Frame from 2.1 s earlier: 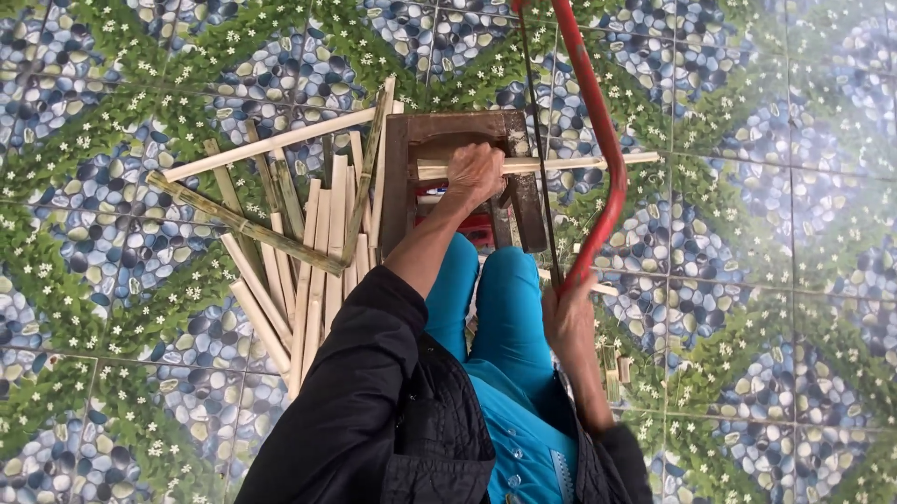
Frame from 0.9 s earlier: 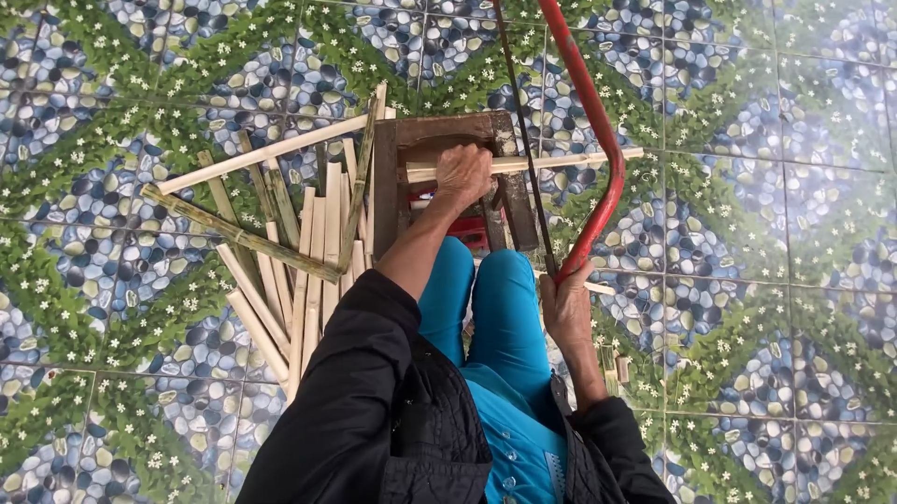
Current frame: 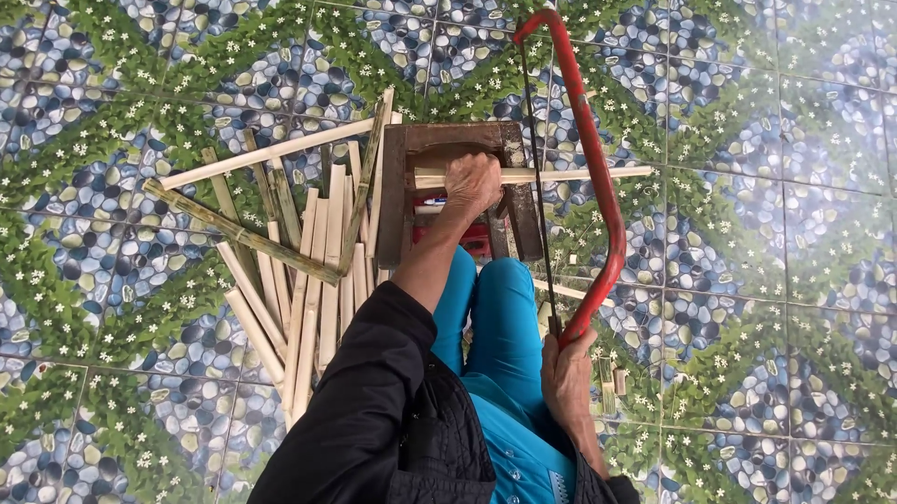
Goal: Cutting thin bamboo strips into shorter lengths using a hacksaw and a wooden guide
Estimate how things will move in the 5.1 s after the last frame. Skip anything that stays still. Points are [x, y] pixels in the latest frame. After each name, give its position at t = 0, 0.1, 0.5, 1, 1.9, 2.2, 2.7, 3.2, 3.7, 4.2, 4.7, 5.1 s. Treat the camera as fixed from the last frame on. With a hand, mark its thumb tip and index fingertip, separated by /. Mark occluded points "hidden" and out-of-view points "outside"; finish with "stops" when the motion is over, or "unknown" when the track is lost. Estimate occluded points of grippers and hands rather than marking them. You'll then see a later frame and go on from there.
red-framed hacksaw: [596, 161] [596, 160] [599, 150] [591, 123] [602, 181] [597, 131] [617, 162] [681, 218] [677, 228] [620, 163] [484, 147] [491, 147]
small bunch of pale bamboo strips: [510, 176] [511, 175] [509, 174] [509, 171] [506, 177] [477, 174] [475, 173] [472, 174] [468, 150] [328, 129] [236, 168] [336, 179]
thin bamboo offcut: [596, 174] [597, 171] [597, 171] [598, 169] [593, 178] [572, 181] hidden hidden hidden hidden hidden hidden
left hand: [486, 184]/[484, 188] [500, 190]/[484, 181] [494, 183]/[486, 183] [494, 181]/[487, 176] [503, 190]/[489, 182] [488, 171]/[488, 185] [497, 182]/[488, 177] [493, 176]/[483, 178] [496, 152]/[479, 152] [377, 132]/[356, 131] [305, 172]/[286, 153] [393, 193]/[386, 177]
right hand: [553, 338]/[567, 342] [554, 335]/[568, 336] [545, 312]/[569, 301] [544, 277]/[571, 267] [556, 358]/[573, 362] [551, 288]/[564, 282] [560, 334]/[572, 327] [586, 360]/[595, 361] [585, 373]/[599, 370] [550, 330]/[561, 332] [505, 303]/[522, 299] [522, 298]/[547, 297]

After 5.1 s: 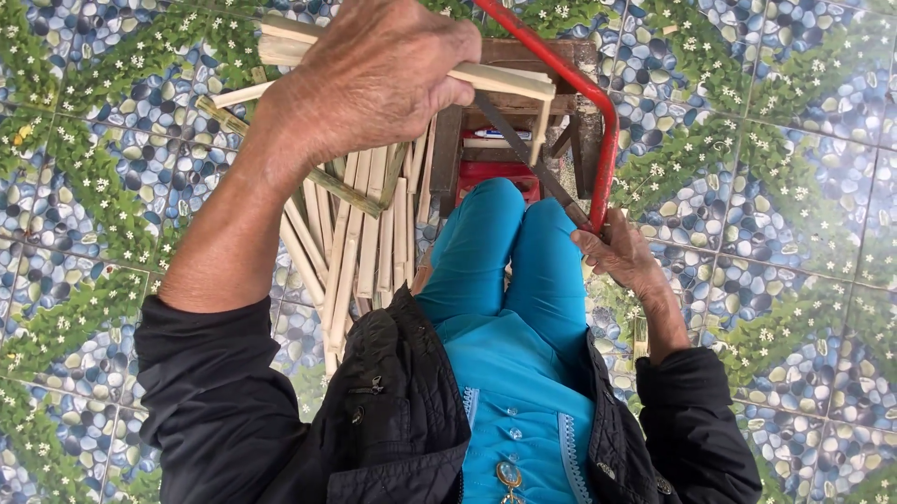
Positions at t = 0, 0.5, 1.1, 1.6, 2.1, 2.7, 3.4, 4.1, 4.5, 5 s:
small bunch of pale bamboo strips: [404, 64] [494, 121] [466, 158] [489, 142] [499, 176] [546, 198] [584, 167] [590, 168] [588, 172] [598, 174]
short pale bamboo strip: hidden hidden [656, 209] [619, 235] [576, 223] [556, 209] [595, 178] [598, 179] [596, 182] [606, 182]
left hand: [463, 87]/[458, 67] [537, 152]/[522, 149] [499, 176]/[493, 172] [469, 143]/[462, 146] [518, 160]/[534, 166] [567, 166]/[580, 186] [610, 145]/[626, 153] [621, 142]/[633, 149] [626, 151]/[638, 163] [644, 144]/[645, 169]
right hand: [574, 235]/[600, 237] [605, 204]/[581, 169] [585, 193]/[589, 192] [618, 174]/[608, 177] [614, 143]/[591, 137] [585, 148]/[595, 124] [661, 121]/[660, 102] [662, 119]/[669, 101] [659, 122]/[667, 101] [673, 112]/[676, 97]

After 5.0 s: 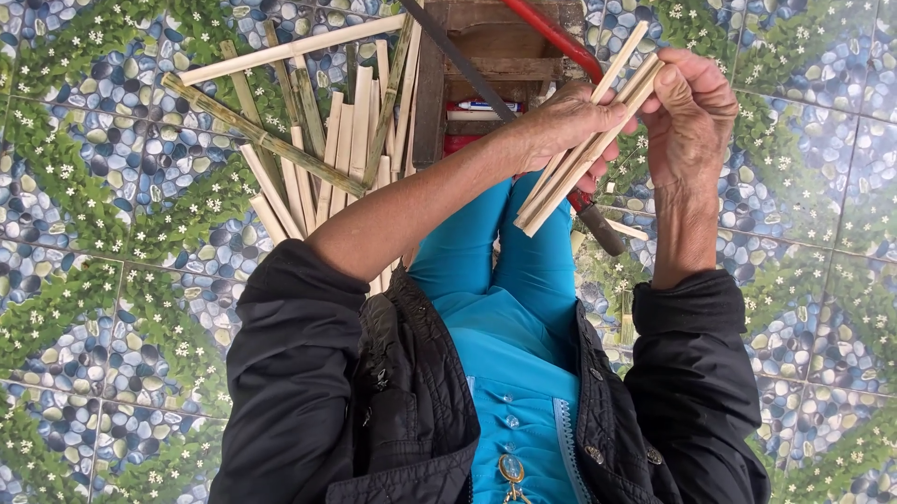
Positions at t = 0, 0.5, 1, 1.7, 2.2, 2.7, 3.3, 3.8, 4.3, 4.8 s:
small bunch of pale bamboo strips: [586, 140] [586, 144] [616, 142] [594, 222] [508, 169] [572, 198] [540, 181] [545, 176] [554, 190] [563, 162]
short pale bamboo strip: [594, 148] [594, 154] [626, 151] [601, 232] [520, 170] [577, 203] [551, 179] [571, 165] [707, 94] [673, 26]
left hand: [633, 106]/[633, 134] [628, 110]/[633, 143] [639, 176]/[621, 169] [611, 246]/[596, 234] [535, 140]/[536, 152] [615, 169]/[591, 197] [558, 177]/[582, 194] [558, 162]/[582, 168] [573, 165]/[583, 178] [573, 130]/[601, 141]
right hand: [662, 71]/[665, 55] [674, 88]/[671, 80] [674, 122]/[662, 127] [645, 231]/[634, 239] [696, 247]/[724, 229] [552, 269]/[542, 263] [550, 237]/[555, 241] [577, 216]/[574, 227] [715, 136]/[681, 145] [687, 75]/[659, 75]

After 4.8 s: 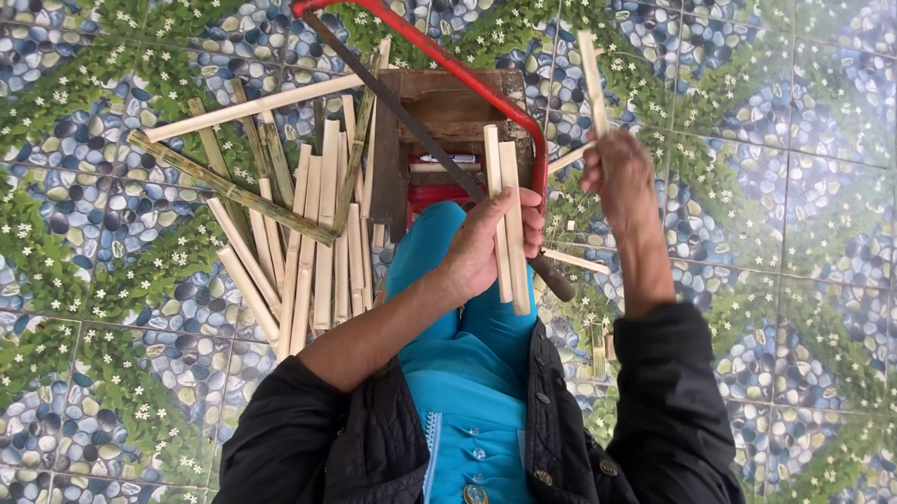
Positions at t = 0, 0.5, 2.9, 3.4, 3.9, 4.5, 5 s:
small bunch of pale bamboo strips: [507, 220] [535, 205] [496, 211] [488, 212] [497, 216] [516, 242] [519, 252]
short pale bamboo strip: [596, 98] [545, 206] [512, 212] [503, 213] [512, 217] [529, 243] [529, 250]
left hand: [513, 192]/[540, 200] [531, 186]/[554, 180] [504, 199]/[520, 194] [493, 199]/[509, 192] [503, 204]/[519, 195] [526, 233]/[529, 237] [524, 233]/[544, 238]
right hand: [612, 139]/[589, 139] [543, 253]/[542, 245] unknown

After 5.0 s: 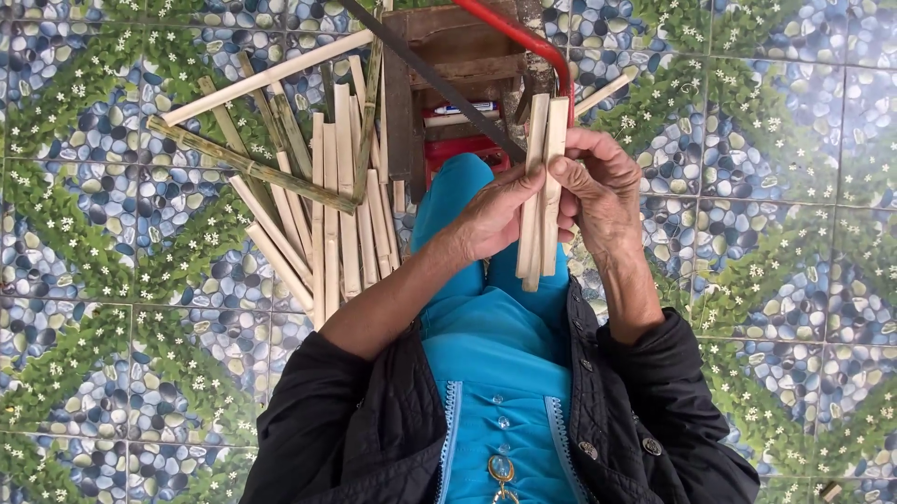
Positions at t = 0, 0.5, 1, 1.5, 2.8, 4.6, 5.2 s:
small bunch of pale bamboo strips: [542, 189] [540, 197] [558, 166] [552, 181] [489, 158] [346, 277] [343, 234]
short pale bamboo strip: [554, 186] [545, 189] [563, 160] [576, 170] hidden hidden hidden
left hand: [547, 167]/[569, 172] [561, 193]/[574, 183] [588, 162]/[593, 161] [563, 191]/[574, 195] [519, 142]/[524, 140] [350, 245]/[352, 241] [344, 215]/[356, 203]
right hand: [551, 162]/[560, 142] [551, 161]/[595, 69] [582, 87]/[594, 51] [610, 127]/[613, 109] outside outside [725, 13]/[704, 2]

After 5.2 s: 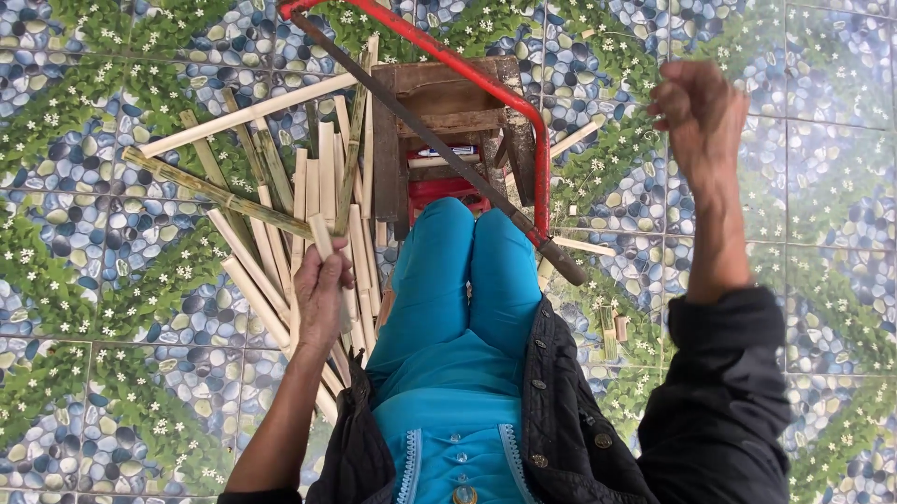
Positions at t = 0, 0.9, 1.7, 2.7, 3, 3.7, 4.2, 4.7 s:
red-framed hacksaw: [468, 73] [472, 99] [477, 103] [661, 157] [701, 160] [691, 159] [757, 175] [772, 112]
small bunch of pale bamboo strips: [331, 273] [422, 236] [410, 210] [385, 200] [378, 199] [424, 248] [438, 189] [434, 179]
left hand: [333, 255]/[344, 243] [414, 212]/[433, 195] [413, 196]/[434, 184] [415, 186]/[415, 176] [406, 187]/[406, 179] [450, 251]/[441, 243] [445, 184]/[454, 178] [440, 174]/[441, 160]
right hand: [680, 86]/[662, 75] [510, 242]/[539, 196] [529, 218]/[519, 221] [572, 276]/[580, 258] [596, 283]/[605, 260] [599, 284]/[607, 276] [631, 345]/[642, 348] [631, 337]/[635, 332]

